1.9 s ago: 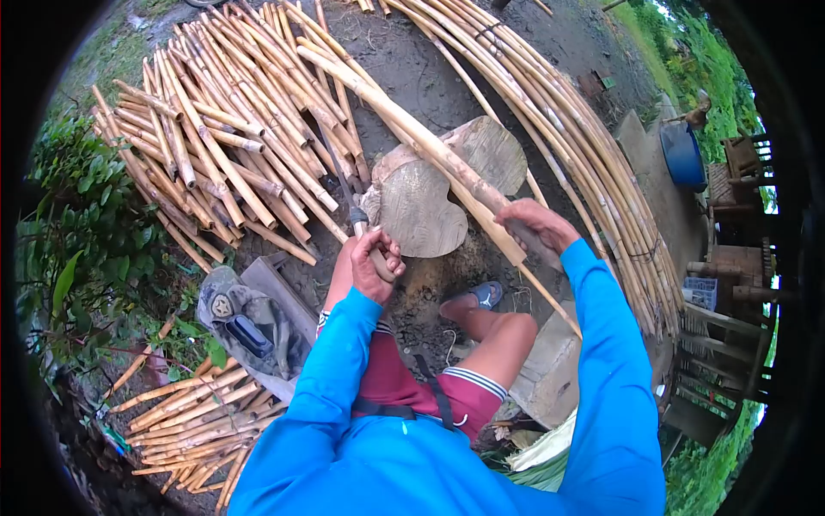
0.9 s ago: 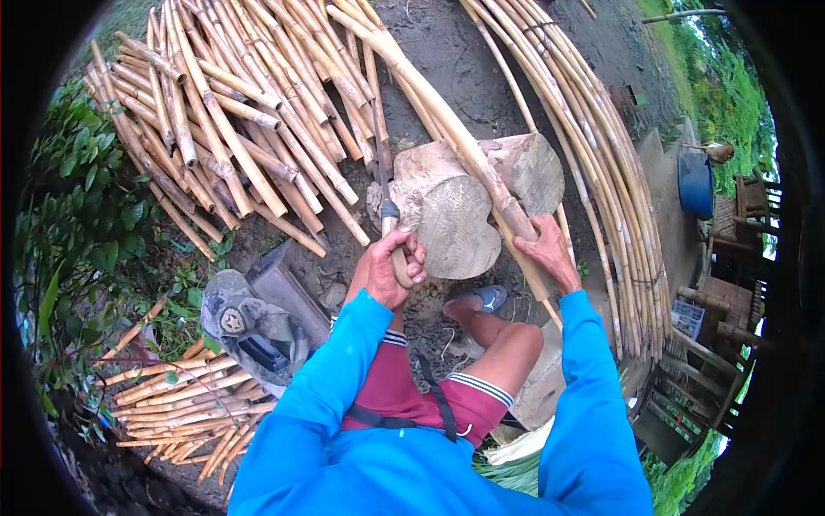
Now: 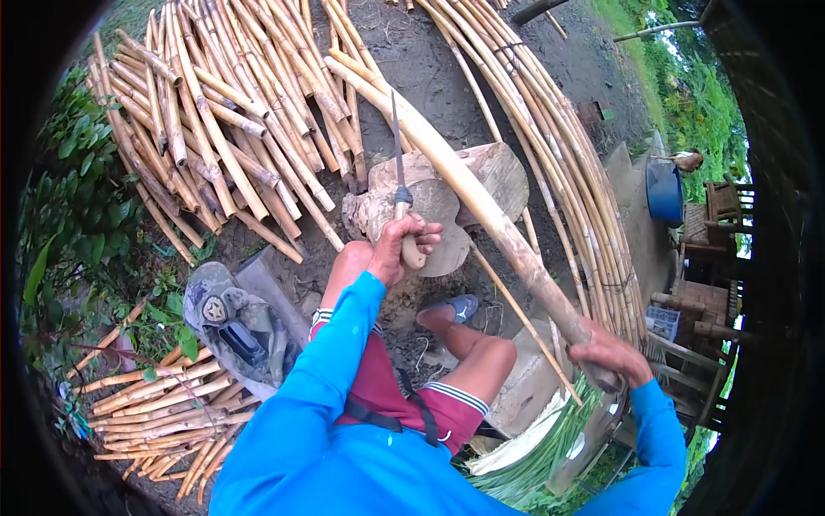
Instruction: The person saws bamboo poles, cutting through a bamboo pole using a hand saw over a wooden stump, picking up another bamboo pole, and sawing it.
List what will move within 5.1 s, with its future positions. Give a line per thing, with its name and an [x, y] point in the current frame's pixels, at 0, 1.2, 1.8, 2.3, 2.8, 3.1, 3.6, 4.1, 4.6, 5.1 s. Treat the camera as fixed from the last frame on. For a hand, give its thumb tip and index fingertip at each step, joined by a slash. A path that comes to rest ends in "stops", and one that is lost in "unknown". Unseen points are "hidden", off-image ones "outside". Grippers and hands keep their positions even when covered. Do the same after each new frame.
hand saw with wooden handle: [401, 174] [350, 358] outside [172, 464] [148, 470] [178, 458] [113, 411] [328, 284] [375, 262] [334, 227]
pair of thick cut bamboo lengths: [483, 206] [378, 176] [163, 404] [213, 433] [178, 448] [162, 448] [162, 448] hidden hidden hidden
left hand: [416, 227]/[419, 224] [428, 431]/[440, 422] outside [185, 454]/[187, 451] [147, 457]/[152, 457] [181, 442]/[185, 440] [132, 417]/[133, 413] [347, 349]/[347, 345] [374, 320]/[375, 323] [331, 263]/[339, 273]
right hand: [572, 358]/[562, 330] [536, 385]/[550, 364] [479, 317]/[486, 285] [353, 443]/[332, 419] [236, 489]/[205, 461] [308, 485]/[288, 465] [467, 354]/[459, 349] [436, 368]/[435, 364] [443, 360]/[441, 356] [469, 351]/[466, 348]

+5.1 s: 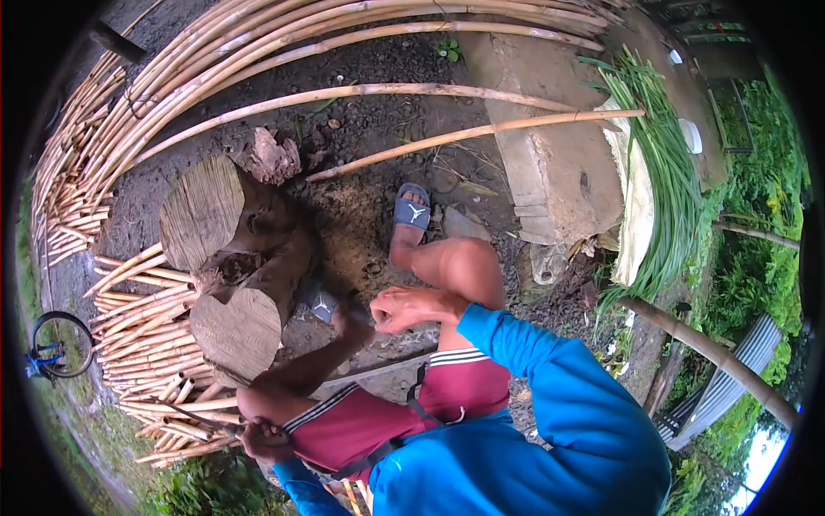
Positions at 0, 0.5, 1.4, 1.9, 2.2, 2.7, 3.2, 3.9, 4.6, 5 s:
hand saw with wooden handle: [219, 426] [203, 404] [203, 400] [214, 388] [296, 312] [342, 250] [372, 289] [318, 286] [298, 420] [291, 397]
long pale bamboo pole: [342, 92] [342, 92] [279, 133] [262, 212] [233, 482] [350, 270] [360, 275] [459, 221] [405, 233] [405, 233]
thin orange bamboo stick: [477, 132] [477, 132] [477, 132] [477, 132] [477, 132] [477, 132] [477, 132] [477, 132] [458, 224] [448, 218]
left hand: [248, 426]/[255, 423] [242, 410]/[247, 408] [244, 408]/[250, 412] [254, 402]/[256, 403] [321, 358]/[319, 362] [373, 291]/[369, 297] [403, 328]/[405, 337] [340, 334]/[341, 340] [329, 443]/[294, 437] [326, 413]/[314, 416]
right hand: [385, 329]/[388, 321] [408, 99]/[408, 78] [406, 145]/[421, 142] [631, 260]/[652, 247] [689, 386]/[708, 379] [732, 302]/[740, 303] [639, 243]/[644, 233] [568, 200]/[579, 181] [445, 228]/[452, 223] [435, 220]/[446, 216]

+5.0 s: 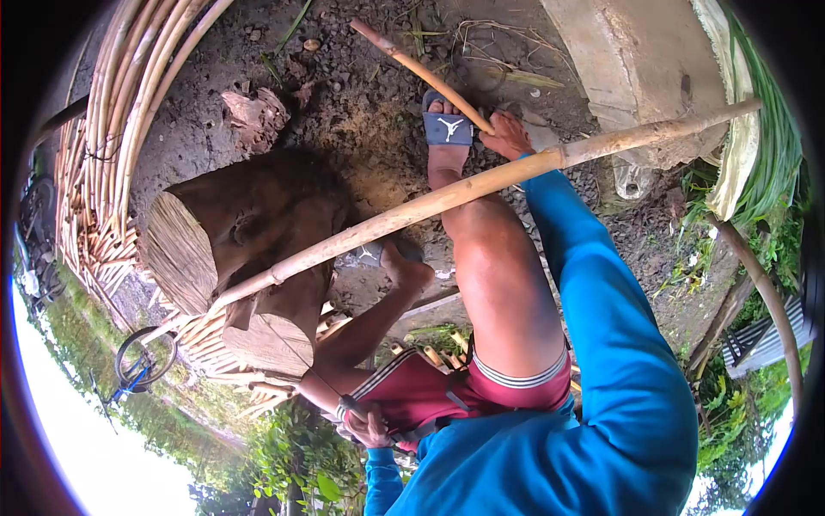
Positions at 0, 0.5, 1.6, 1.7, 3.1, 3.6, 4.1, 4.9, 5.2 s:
hand saw with wooden handle: [336, 393] [337, 402] [342, 417] [342, 418] [348, 344] [337, 338] [334, 299] [353, 322] [314, 411]
thin orange bamboo stick: [496, 134] [538, 224] outside outside [521, 282] [513, 268] [530, 264] [518, 262] [498, 302]
left hand: [371, 406]/[363, 405] [372, 411]/[374, 415] [373, 423]/[370, 421] [374, 424]/[371, 421] [387, 384]/[380, 372] [379, 371]/[378, 362] [369, 331]/[373, 327] [383, 358]/[384, 351] [350, 428]/[354, 427]
right hand: [480, 135]/[494, 125] [511, 190]/[533, 188] [584, 364]/[660, 318] [569, 348]/[648, 294] [552, 181]/[587, 143] [555, 171]/[587, 142] [550, 170]/[589, 143] [547, 171]/[585, 140] [552, 169]/[591, 141]

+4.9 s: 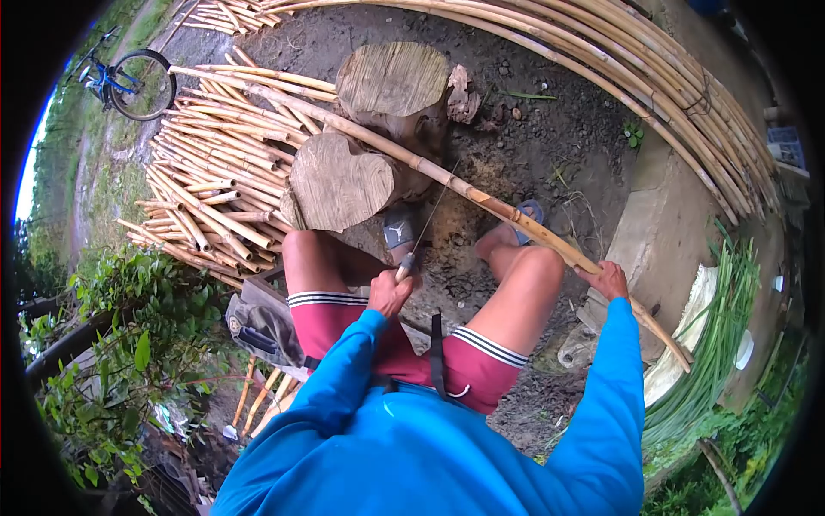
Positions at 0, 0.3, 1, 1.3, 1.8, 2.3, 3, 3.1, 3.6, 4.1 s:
hand saw with wooden handle: [420, 239] [315, 255] [256, 249] [271, 247] [262, 244] [240, 248] [241, 241] stops
thin orange bamboo stick: [586, 264] [604, 252] [359, 104] [327, 157] [227, 116] [231, 108] [242, 101] [236, 91] [226, 91] [222, 29]
left hand: [411, 278]/[402, 279] [324, 299]/[321, 304] [275, 284]/[283, 290] [290, 283]/[295, 289] [282, 280]/[288, 284] [262, 280]/[269, 285] stops
right hand: [579, 272]/[601, 276] [596, 262]/[613, 269] [476, 278]/[483, 255] [430, 304]/[445, 310] [275, 136]/[292, 135] [270, 124]/[289, 113] [285, 118]/[304, 109] [282, 116]/[302, 107] [277, 113]/[297, 105] [305, 76]/[339, 74]

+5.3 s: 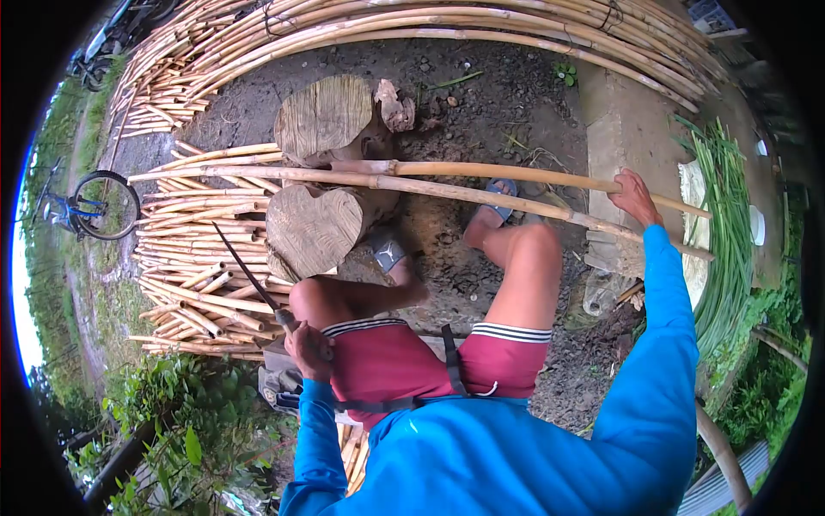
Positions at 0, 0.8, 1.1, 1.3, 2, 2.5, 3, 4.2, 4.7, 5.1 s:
hand saw with wooden handle: [268, 297] [275, 289] [274, 290] [277, 290] [363, 270] [393, 233] [398, 225] [405, 199] [405, 207] [406, 207]
thin orange bamboo stick: [528, 174] [533, 183] [536, 183] [540, 186] stops
left hand: [301, 323]/[306, 331] [310, 317]/[310, 322] [310, 318]/[310, 323] [308, 316]/[311, 323] [370, 310]/[363, 315] [395, 268]/[393, 276] [396, 256]/[394, 261] [405, 227]/[403, 242] [408, 243]/[401, 252] [406, 252]/[399, 261]
right hand: [610, 192]/[617, 188] [598, 201]/[601, 194] [586, 194]/[588, 187] [571, 200]/[569, 184] [444, 205]/[456, 189] [415, 181]/[434, 199] [413, 185]/[427, 188] [427, 204]/[432, 193] [437, 200]/[442, 192] [438, 200]/[443, 195]

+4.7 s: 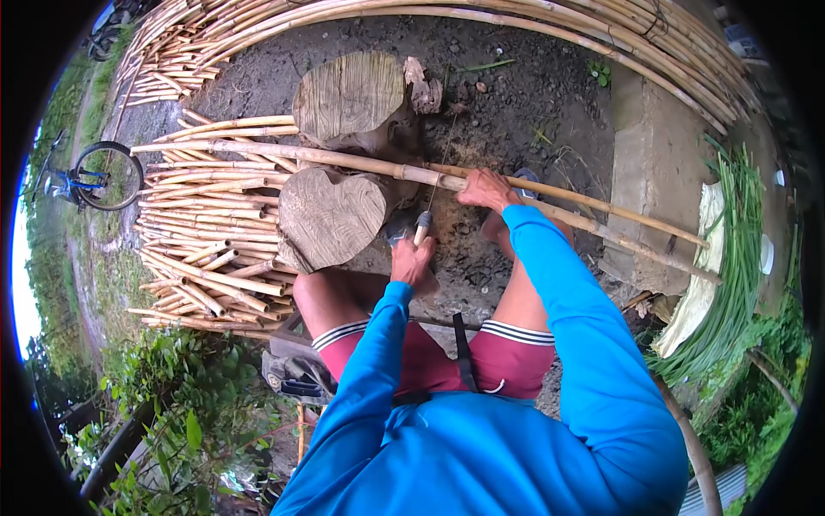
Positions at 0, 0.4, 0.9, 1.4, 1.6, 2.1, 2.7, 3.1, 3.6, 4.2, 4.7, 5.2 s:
hand saw with wooden handle: [431, 200] [430, 199] [431, 202] [438, 232] [434, 246] [450, 210] [440, 242] [444, 228] [428, 263] [455, 197] [445, 220] [432, 255]
long pale bamboo pole: [428, 178] [431, 180] [431, 179] [457, 175] [454, 184] [456, 188] stops
left hand: [432, 239]/[422, 246] [428, 247]/[418, 255] [429, 239]/[416, 251] [439, 277]/[434, 288] [435, 294]/[427, 310] [452, 254]/[449, 267] [439, 287]/[433, 290] [443, 281]/[433, 284] [425, 312]/[418, 311] [450, 244]/[443, 259] [443, 277]/[436, 269] [431, 305]/[422, 306]
right hand: [466, 196]/[470, 187] [467, 196]/[471, 190] [469, 194]/[473, 192] [489, 190]/[493, 184] [485, 197]/[493, 194] [487, 205]/[493, 200] stops

